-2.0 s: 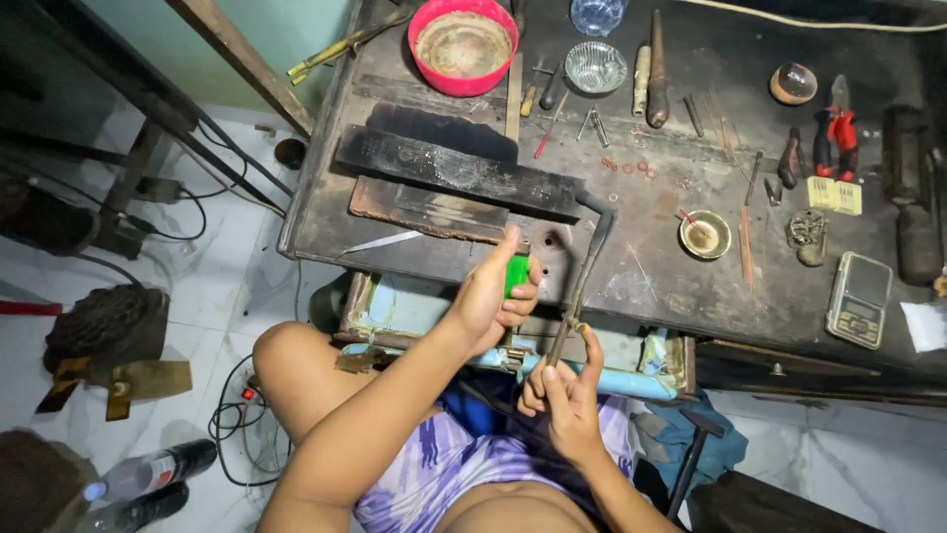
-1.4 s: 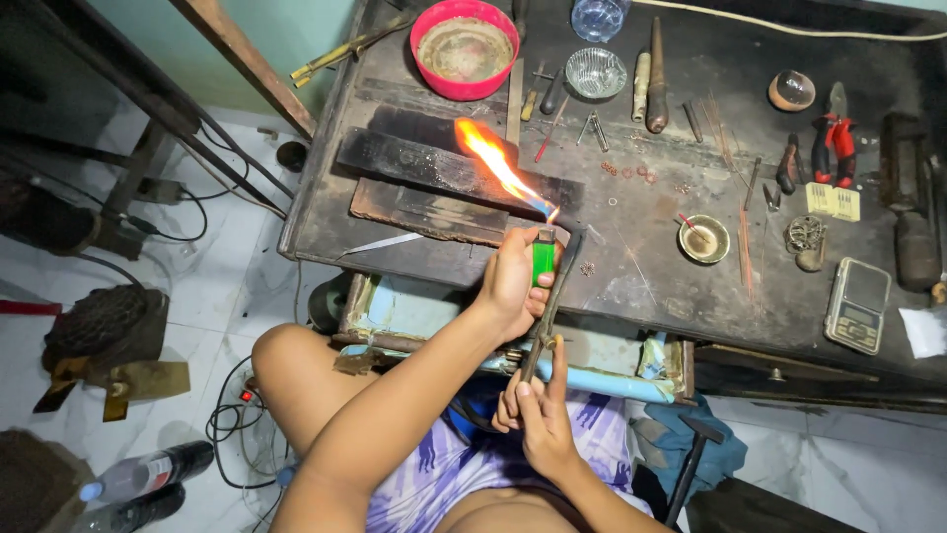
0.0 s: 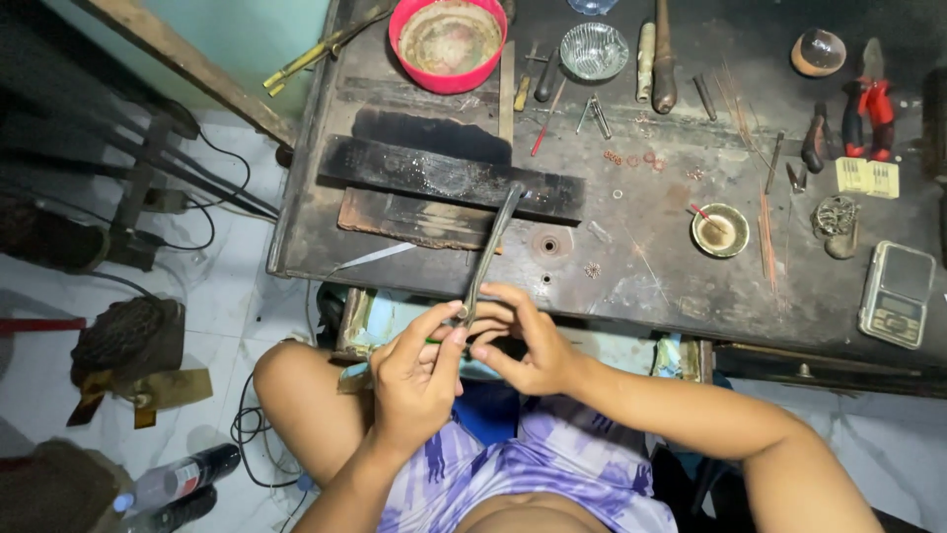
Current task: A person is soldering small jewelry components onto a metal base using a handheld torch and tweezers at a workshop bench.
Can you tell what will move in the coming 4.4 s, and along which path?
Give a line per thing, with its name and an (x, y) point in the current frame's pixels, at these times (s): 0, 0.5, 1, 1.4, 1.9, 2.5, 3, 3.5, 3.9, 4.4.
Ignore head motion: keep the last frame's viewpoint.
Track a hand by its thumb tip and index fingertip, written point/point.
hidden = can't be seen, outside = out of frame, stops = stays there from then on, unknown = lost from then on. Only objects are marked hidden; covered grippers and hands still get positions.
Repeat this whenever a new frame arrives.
metal gas torch: (476, 284) (478, 274) (475, 268) stops
right hand: (480, 354)/(482, 289) (482, 404)/(472, 302) (483, 412)/(470, 317) (485, 419)/(461, 333) stops

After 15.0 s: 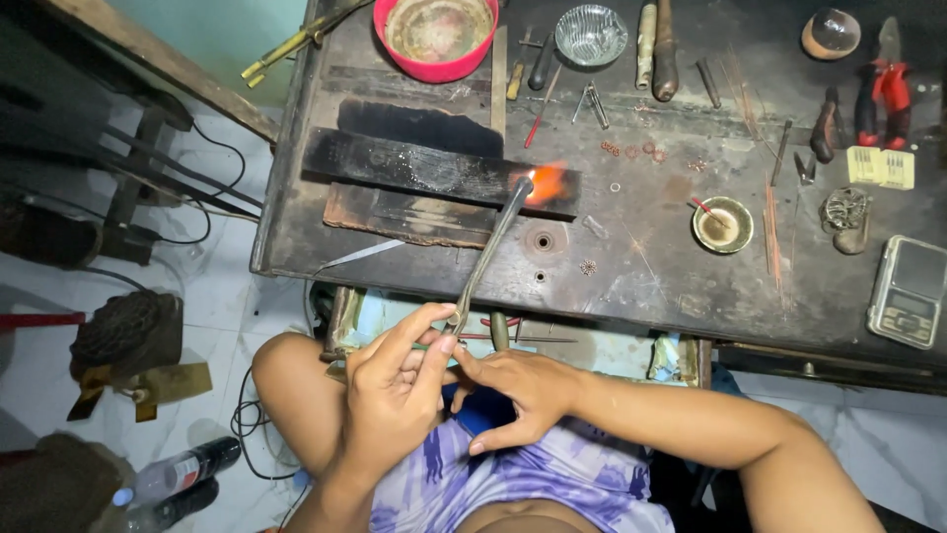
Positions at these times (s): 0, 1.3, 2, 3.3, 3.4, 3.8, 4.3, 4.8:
metal gas torch: (473, 281) (467, 279) (468, 283) (458, 287) (461, 287) (75, 358) (94, 169) hidden
left hand: (448, 350)/(450, 311) (445, 347)/(445, 308) (443, 353)/(445, 315) (441, 335)/(441, 293) (441, 337)/(441, 296) (80, 363)/(14, 355) (110, 192)/(82, 154) (262, 149)/(254, 147)
right hand: (477, 445)/(450, 350) (474, 446)/(447, 349) (476, 445)/(445, 349) outside/(487, 497) (542, 510)/(527, 488) (586, 460)/(637, 413) (580, 465)/(616, 425) (601, 494)/(631, 442)

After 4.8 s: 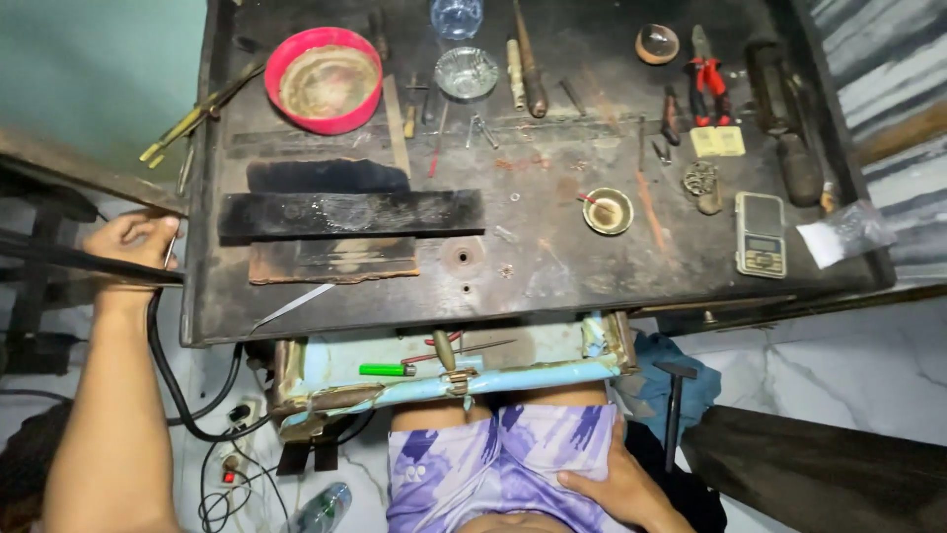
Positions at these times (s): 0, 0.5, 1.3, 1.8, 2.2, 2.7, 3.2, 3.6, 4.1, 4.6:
light blue wooden drawer: (453, 366) (451, 375) (470, 432) stops
metal tweezers: (294, 305) (294, 305) (307, 311) (324, 290) (362, 268) (377, 241) (395, 243) stops
ribbed clear glass bowl: (466, 73) (466, 73) (466, 73) (466, 73) (454, 85) (476, 191) (464, 273) stops
left hand: (170, 225)/(161, 224) (115, 337)/(101, 323) (278, 335)/(291, 307) (336, 300)/(325, 283) (364, 275)/(356, 263) (384, 238)/(381, 231) (403, 234)/(403, 233) stops
right hand: (566, 481)/(584, 426) (535, 413)/(532, 371) (577, 506)/(567, 490) (469, 134)/(495, 73) (446, 113)/(478, 52) (471, 235)/(514, 138) (459, 313)/(496, 224) stops

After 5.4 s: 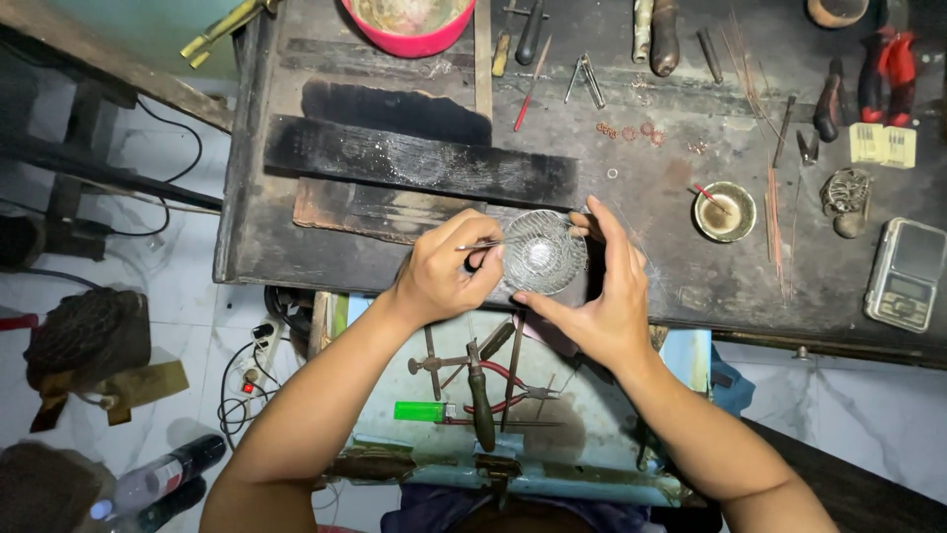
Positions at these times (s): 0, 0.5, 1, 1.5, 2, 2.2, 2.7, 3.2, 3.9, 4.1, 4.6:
metal tweezers: (491, 244) (465, 202) (468, 198) (471, 197) (468, 203) (492, 246) (498, 253) (479, 218) (481, 206) (480, 207) (497, 245)
left hand: (504, 239)/(506, 240) (477, 194)/(479, 193) (482, 192)/(484, 191) (484, 192)/(487, 191) (484, 197)/(488, 200) (509, 238)/(508, 241) (509, 251)/(510, 246) (491, 212)/(494, 207) (492, 200)/(494, 199) (491, 202)/(494, 199) (512, 238)/(507, 245)

